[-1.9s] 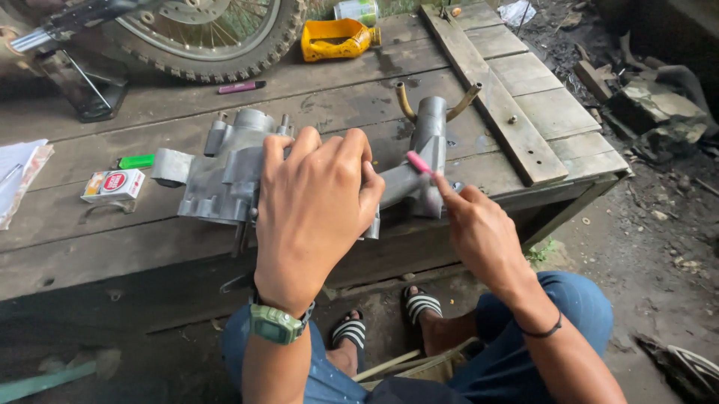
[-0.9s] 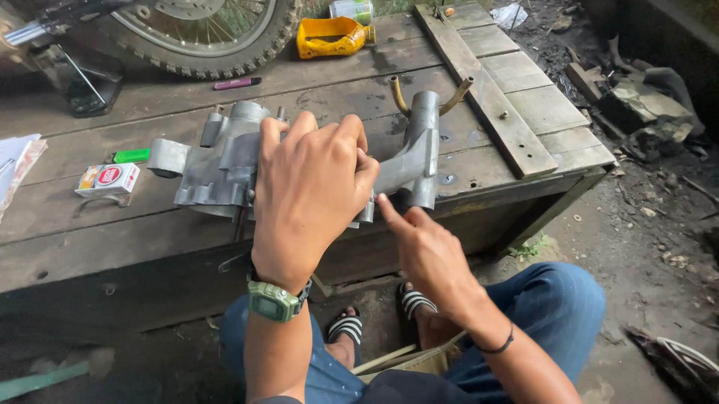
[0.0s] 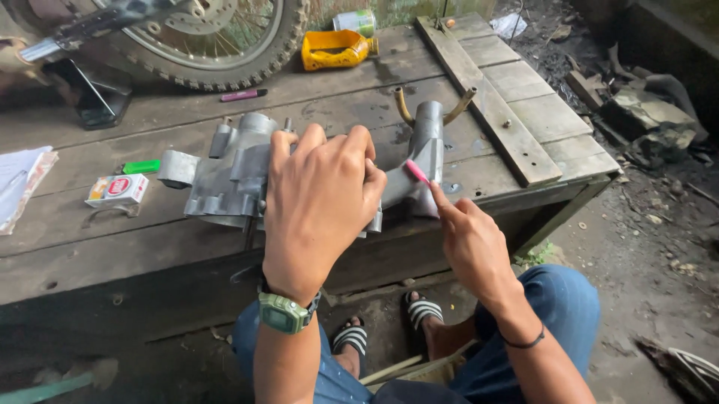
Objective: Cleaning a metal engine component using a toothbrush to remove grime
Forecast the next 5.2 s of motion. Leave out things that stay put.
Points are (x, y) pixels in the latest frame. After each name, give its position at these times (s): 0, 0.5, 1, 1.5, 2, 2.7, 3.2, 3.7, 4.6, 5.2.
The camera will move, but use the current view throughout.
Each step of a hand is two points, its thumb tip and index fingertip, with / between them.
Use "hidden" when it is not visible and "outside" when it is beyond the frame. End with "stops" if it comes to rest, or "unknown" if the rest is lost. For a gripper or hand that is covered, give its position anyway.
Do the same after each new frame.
pink toothbrush: (429, 184) (398, 202) (399, 199) (426, 182) (412, 191) (392, 203) (418, 189) (393, 204) (410, 193) (454, 167)
left hand: (364, 162)/(360, 171) (364, 163)/(359, 165) (374, 165)/(366, 165) (371, 169)/(365, 164) (369, 165)/(363, 164) (374, 164)/(365, 160) (372, 163)/(365, 162) (376, 164)/(363, 162) stops
right hand: (447, 218)/(432, 184) (427, 240)/(400, 200) (430, 238)/(403, 197) (447, 225)/(430, 181) (410, 254)/(385, 216) (421, 247)/(396, 202) (443, 224)/(420, 187) (422, 242)/(396, 202) (436, 224)/(412, 189) (451, 173)/(436, 161)

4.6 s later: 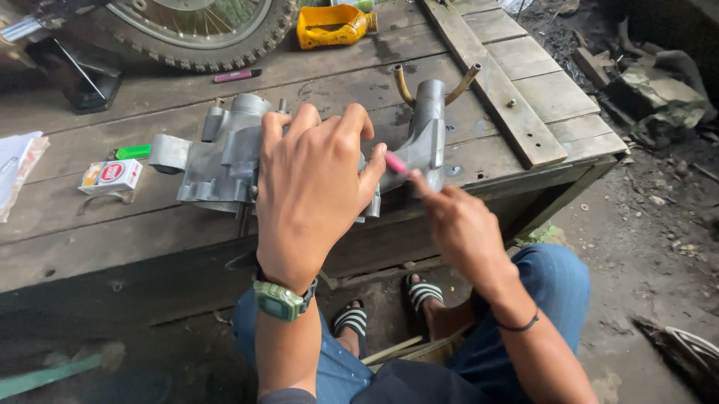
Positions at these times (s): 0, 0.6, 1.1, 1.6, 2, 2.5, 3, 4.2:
pink toothbrush: (410, 176) (455, 148) (425, 144) (441, 140) (452, 137) (434, 158) (434, 159) (455, 151)
left hand: (382, 145)/(361, 139) (377, 145)/(361, 142) (377, 142)/(364, 139) (372, 141)/(362, 145) (372, 139)/(362, 143) (374, 142)/(362, 143) (373, 142)/(364, 141) (368, 142)/(364, 141)
right hand: (437, 207)/(412, 172) (453, 155)/(437, 143) (397, 148)/(409, 147) (434, 127)/(445, 115) (450, 127)/(454, 118) (420, 151)/(418, 141) (422, 153)/(417, 143) (449, 139)/(446, 134)

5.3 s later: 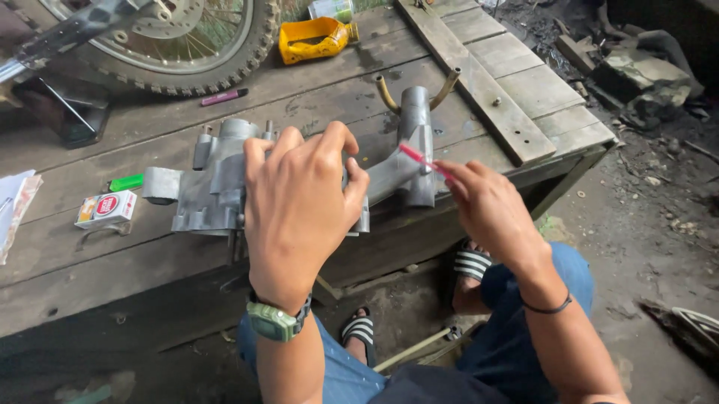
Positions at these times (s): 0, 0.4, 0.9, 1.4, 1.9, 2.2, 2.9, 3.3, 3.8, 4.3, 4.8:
pink toothbrush: (439, 171) (427, 169) (426, 165) (386, 192) (424, 166) (401, 179) (406, 186) (410, 171) (394, 187) (397, 182) (406, 182)
left hand: (348, 162)/(347, 159) (350, 165)/(350, 163) (352, 164)/(351, 164) (353, 160)/(349, 164) (350, 166)/(348, 168) (356, 169)/(350, 171) (374, 163)/(350, 183) (376, 163)/(348, 188) (377, 163)/(348, 188) (378, 165)/(351, 183) (377, 161)/(350, 181)
right hand: (451, 186)/(436, 165) (455, 199)/(429, 162) (454, 202)/(428, 160) (422, 232)/(389, 190) (443, 197)/(426, 162) (433, 213)/(402, 173) (442, 215)/(409, 178) (433, 202)/(413, 166) (430, 223)/(395, 183) (426, 215)/(394, 173) (432, 210)/(404, 173)

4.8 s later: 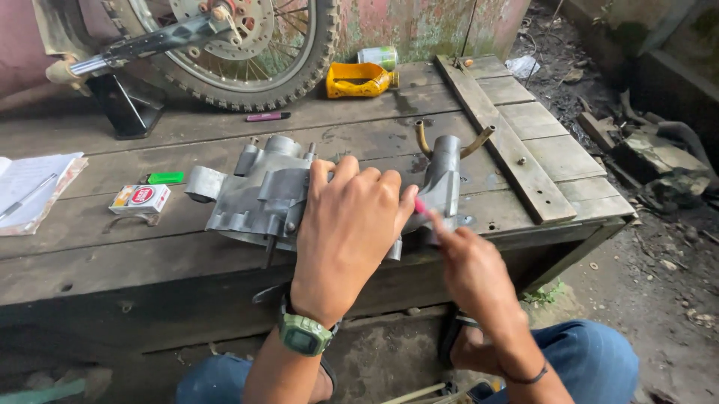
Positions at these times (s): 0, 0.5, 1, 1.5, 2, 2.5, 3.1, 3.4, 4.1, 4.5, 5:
pink toothbrush: (431, 219) (434, 230) (438, 243) (443, 242) (446, 241) (451, 227) (433, 242) (411, 249) (421, 249) (413, 247) (442, 223)
right hand: (453, 250)/(431, 210) (428, 265)/(407, 229) (442, 256)/(436, 215) (453, 260)/(446, 244) (454, 255)/(457, 253) (463, 248)/(458, 241) (444, 261)/(439, 251) (426, 276)/(421, 259) (431, 271)/(425, 255) (425, 269)/(420, 249) (456, 248)/(450, 230)

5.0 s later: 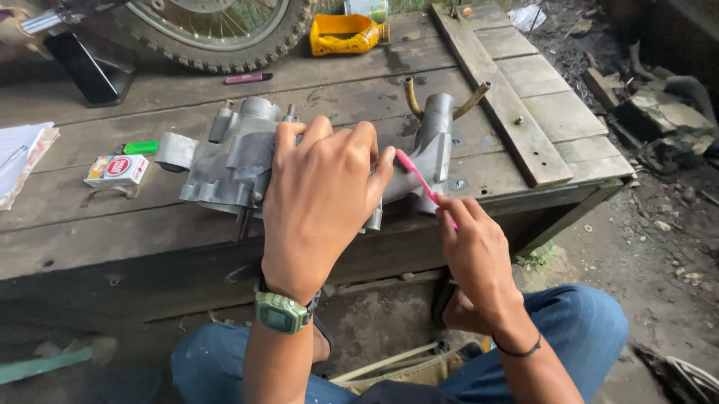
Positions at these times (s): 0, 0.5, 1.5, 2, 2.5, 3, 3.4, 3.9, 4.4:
pink toothbrush: (428, 190) (409, 207) (432, 190) (416, 201) (408, 210) (435, 187) (440, 186) (433, 191) (400, 216)
right hand: (442, 216)/(437, 197) (423, 232)/(413, 212) (445, 213)/(442, 200) (431, 227)/(424, 210) (421, 231)/(416, 218) (449, 208)/(442, 196) (452, 206)/(445, 193) (450, 214)/(444, 206) (413, 239)/(408, 221)

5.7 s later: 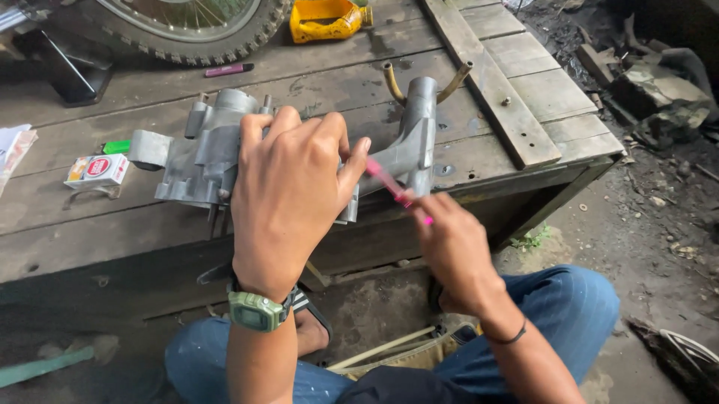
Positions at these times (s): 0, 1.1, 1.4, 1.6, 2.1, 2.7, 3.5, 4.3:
pink toothbrush: (399, 193) (393, 199) (396, 199) (424, 173) (407, 188) (437, 170) (428, 172) (417, 175)
right hand: (416, 215)/(406, 199) (405, 219)/(398, 205) (407, 221)/(402, 203) (436, 194)/(429, 183) (423, 212)/(417, 198) (451, 191)/(447, 182) (441, 193)/(436, 182) (434, 198)/(427, 185)

